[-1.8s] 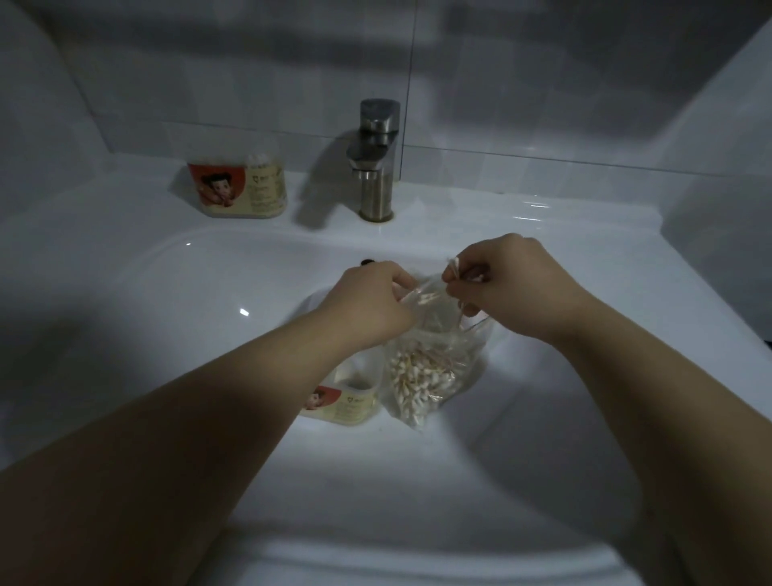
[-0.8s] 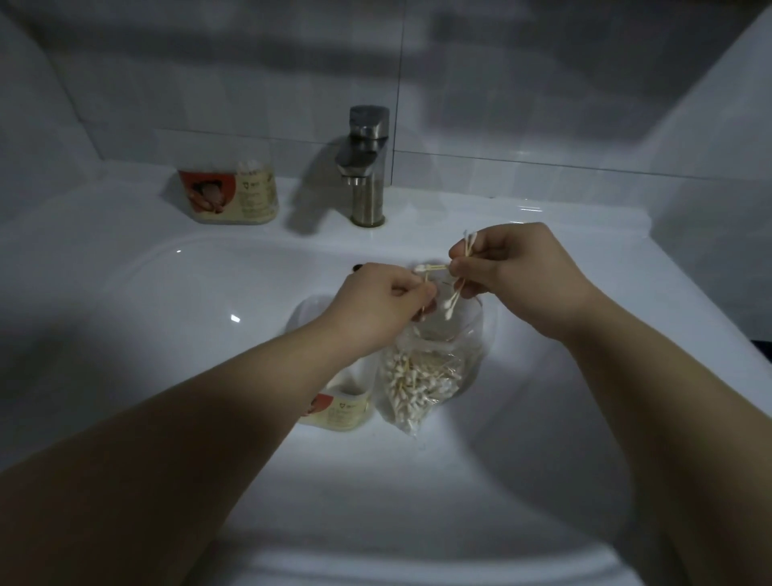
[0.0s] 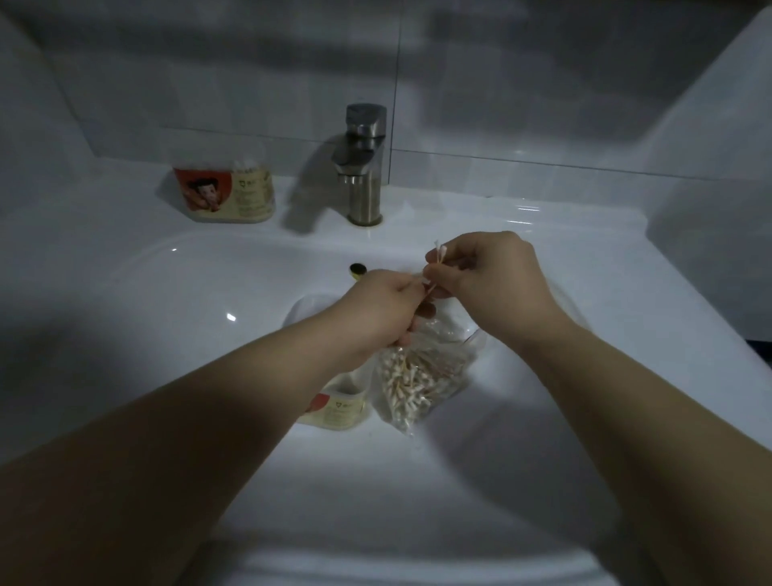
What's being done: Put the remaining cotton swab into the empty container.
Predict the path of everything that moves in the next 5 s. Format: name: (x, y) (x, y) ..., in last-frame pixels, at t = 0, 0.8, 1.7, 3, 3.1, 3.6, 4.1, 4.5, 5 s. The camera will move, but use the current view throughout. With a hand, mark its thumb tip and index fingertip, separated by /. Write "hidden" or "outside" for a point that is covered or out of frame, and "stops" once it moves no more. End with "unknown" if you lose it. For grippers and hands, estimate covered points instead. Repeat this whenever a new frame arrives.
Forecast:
bunch of cotton swabs: (432, 273) (435, 265) (418, 268) (423, 279) (420, 281) (412, 285) (409, 292) (386, 276) (391, 277)
left hand: (418, 282)/(441, 300) (432, 256)/(409, 311) (419, 263)/(420, 304) (432, 278)/(443, 312) (432, 282)/(442, 310) (421, 270)/(440, 282) (423, 284)/(443, 283) (394, 276)/(391, 278) (403, 276)/(403, 282)
right hand: (430, 268)/(429, 265) (446, 258)/(447, 253) (434, 270)/(441, 272) (432, 255)/(427, 267) (429, 256)/(428, 287) (404, 322)/(404, 243) (392, 324)/(397, 255) (454, 306)/(432, 317) (432, 343)/(435, 362)

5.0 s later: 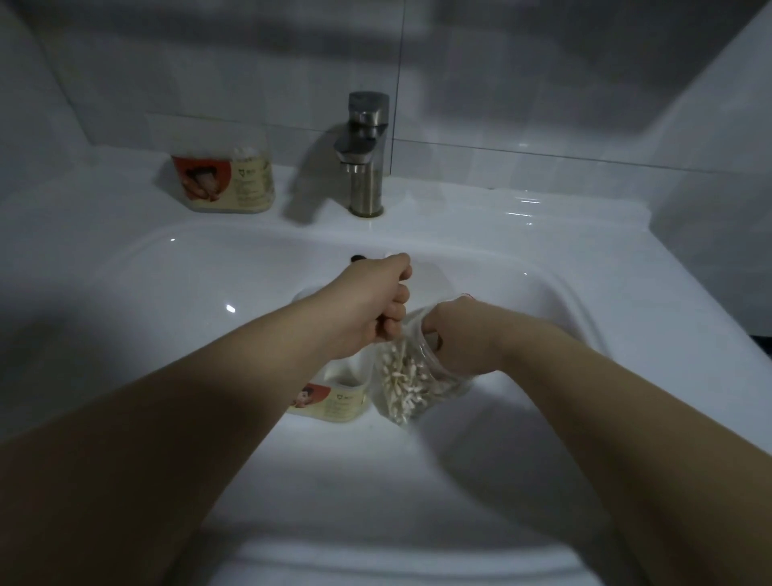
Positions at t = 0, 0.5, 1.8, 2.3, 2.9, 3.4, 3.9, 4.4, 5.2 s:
bunch of cotton swabs: (393, 268) (407, 260) (406, 268) (396, 244) (400, 264) (373, 247) (379, 248) (355, 221) (379, 236)
left hand: (405, 268)/(405, 274) (417, 264)/(425, 280) (412, 269)/(414, 293) (405, 243)/(420, 260) (449, 294)/(449, 277) (423, 274)/(394, 249) (425, 275)/(397, 251) (368, 243)/(376, 224) (392, 234)/(406, 255)
right hand: (434, 336)/(436, 355) (428, 334)/(438, 340) (460, 293)/(435, 300) (479, 256)/(448, 262) (451, 267)/(439, 261) (496, 256)/(471, 248) (443, 314)/(432, 321) (431, 302)/(447, 324) (434, 281)/(432, 267)

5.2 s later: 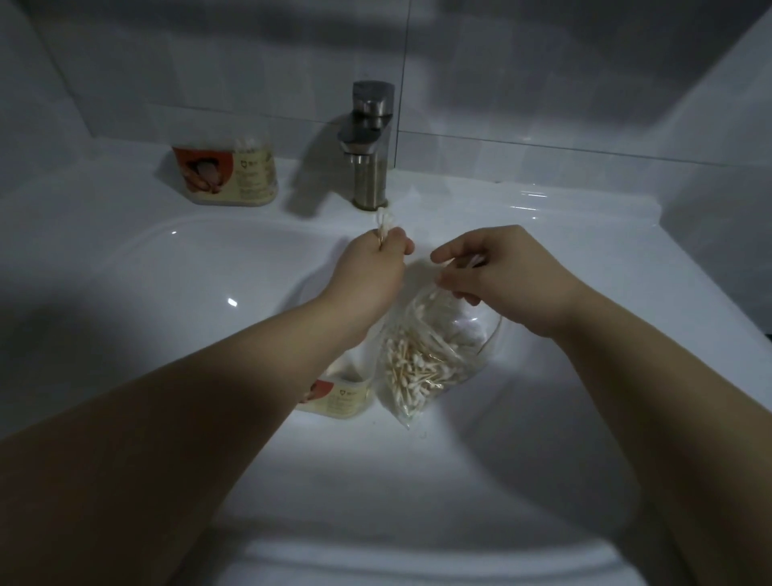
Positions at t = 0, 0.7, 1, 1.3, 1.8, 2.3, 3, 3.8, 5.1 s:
bunch of cotton swabs: (384, 230) (413, 245) (406, 249) (390, 239) (417, 250) (406, 268) (411, 275) (399, 277) (419, 275)
left hand: (396, 228)/(411, 249) (431, 235)/(437, 268) (427, 242)/(428, 277) (405, 229)/(422, 262) (432, 252)/(442, 274) (434, 263)/(441, 271) (428, 279)/(445, 280) (420, 265)/(418, 281) (438, 272)/(436, 305)
right hand: (440, 275)/(437, 261) (441, 259)/(436, 251) (467, 246)/(469, 237) (454, 257)/(459, 246) (447, 242)/(439, 229) (402, 311)/(404, 240) (394, 324)/(399, 231) (442, 334)/(449, 347) (457, 330)/(438, 340)

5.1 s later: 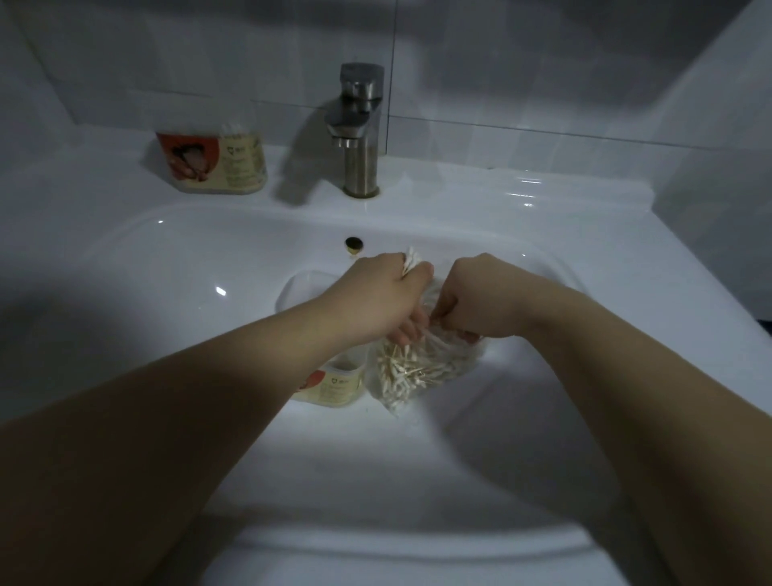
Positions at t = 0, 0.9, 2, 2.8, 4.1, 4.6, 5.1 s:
bunch of cotton swabs: (410, 262) (388, 237) (380, 235) (398, 242) (399, 246) (398, 249) (389, 244)
left hand: (429, 259)/(428, 292) (411, 224)/(405, 266) (408, 221)/(398, 262) (422, 225)/(424, 260) (422, 255)/(436, 258) (417, 254)/(430, 268) (416, 237)/(403, 263)
right hand: (449, 317)/(431, 327) (461, 251)/(437, 256) (458, 242)/(452, 236) (433, 233)/(416, 245) (409, 286)/(393, 208) (413, 283)/(397, 266) (456, 330)/(444, 343)

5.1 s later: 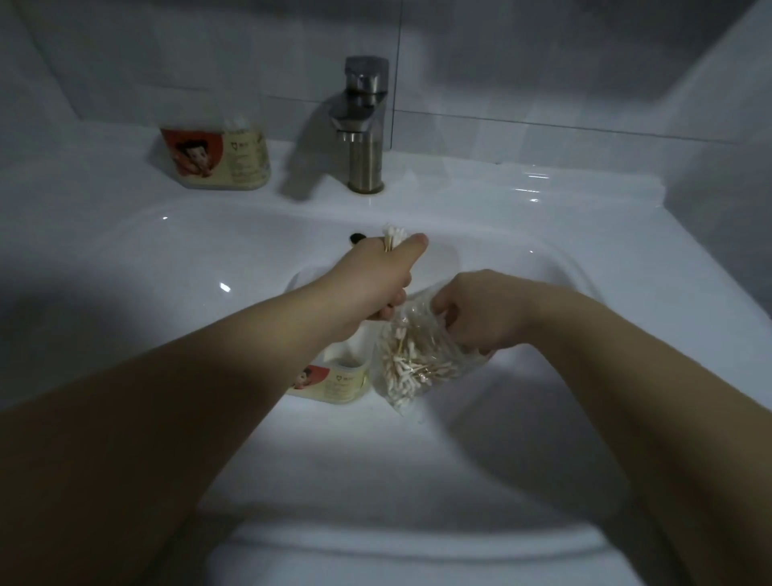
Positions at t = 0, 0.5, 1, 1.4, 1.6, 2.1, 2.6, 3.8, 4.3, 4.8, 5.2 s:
bunch of cotton swabs: (394, 240) (403, 246) (407, 255) (396, 235) (412, 251) (420, 260) (424, 267) (420, 260) (410, 253) (421, 256) (404, 240)
left hand: (422, 233)/(408, 259) (429, 240)/(425, 274) (429, 248)/(424, 280) (419, 221)/(420, 262) (451, 277)/(441, 284) (433, 280)/(442, 279) (436, 283)/(438, 298) (432, 271)/(441, 283) (427, 271)/(435, 278) (423, 275)/(439, 282) (428, 230)/(424, 272)
right hand: (462, 327)/(449, 340) (442, 321)/(443, 333) (474, 274)/(438, 289) (481, 255)/(440, 264) (471, 257)/(434, 261) (452, 265)/(435, 264) (457, 273)/(449, 263) (443, 265)/(445, 256) (453, 251)/(451, 241) (451, 254)/(435, 232) (454, 237)/(449, 217)

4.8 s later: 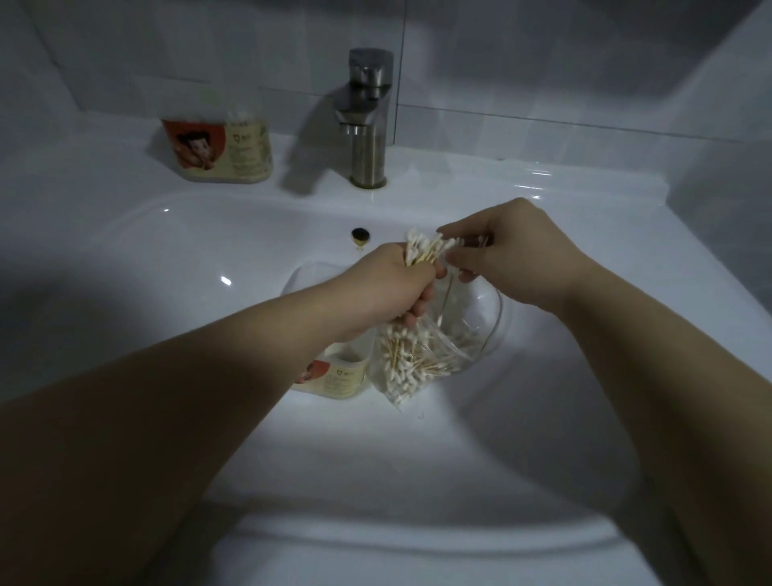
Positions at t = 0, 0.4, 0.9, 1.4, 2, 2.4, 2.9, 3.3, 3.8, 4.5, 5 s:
bunch of cotton swabs: (423, 251) (407, 235) (412, 248) (405, 232) (407, 233) (414, 237) (417, 241) (411, 252) (404, 248) (409, 251) (408, 281)
left hand: (425, 271)/(441, 278) (431, 226)/(426, 267) (433, 272)/(437, 269) (420, 235)/(433, 254) (429, 227)/(427, 255) (437, 235)/(446, 264) (445, 240)/(451, 262) (438, 242)/(454, 260) (432, 246)/(450, 249) (431, 272)/(443, 272) (422, 273)/(446, 269)
right hand: (453, 250)/(438, 228) (456, 233)/(452, 213) (459, 253)/(453, 242) (459, 216)/(441, 223) (451, 231)/(440, 210) (438, 236)/(448, 165) (447, 241)/(429, 205) (446, 284)/(415, 264) (394, 308)/(398, 205) (385, 315)/(395, 189) (388, 326)/(375, 222)

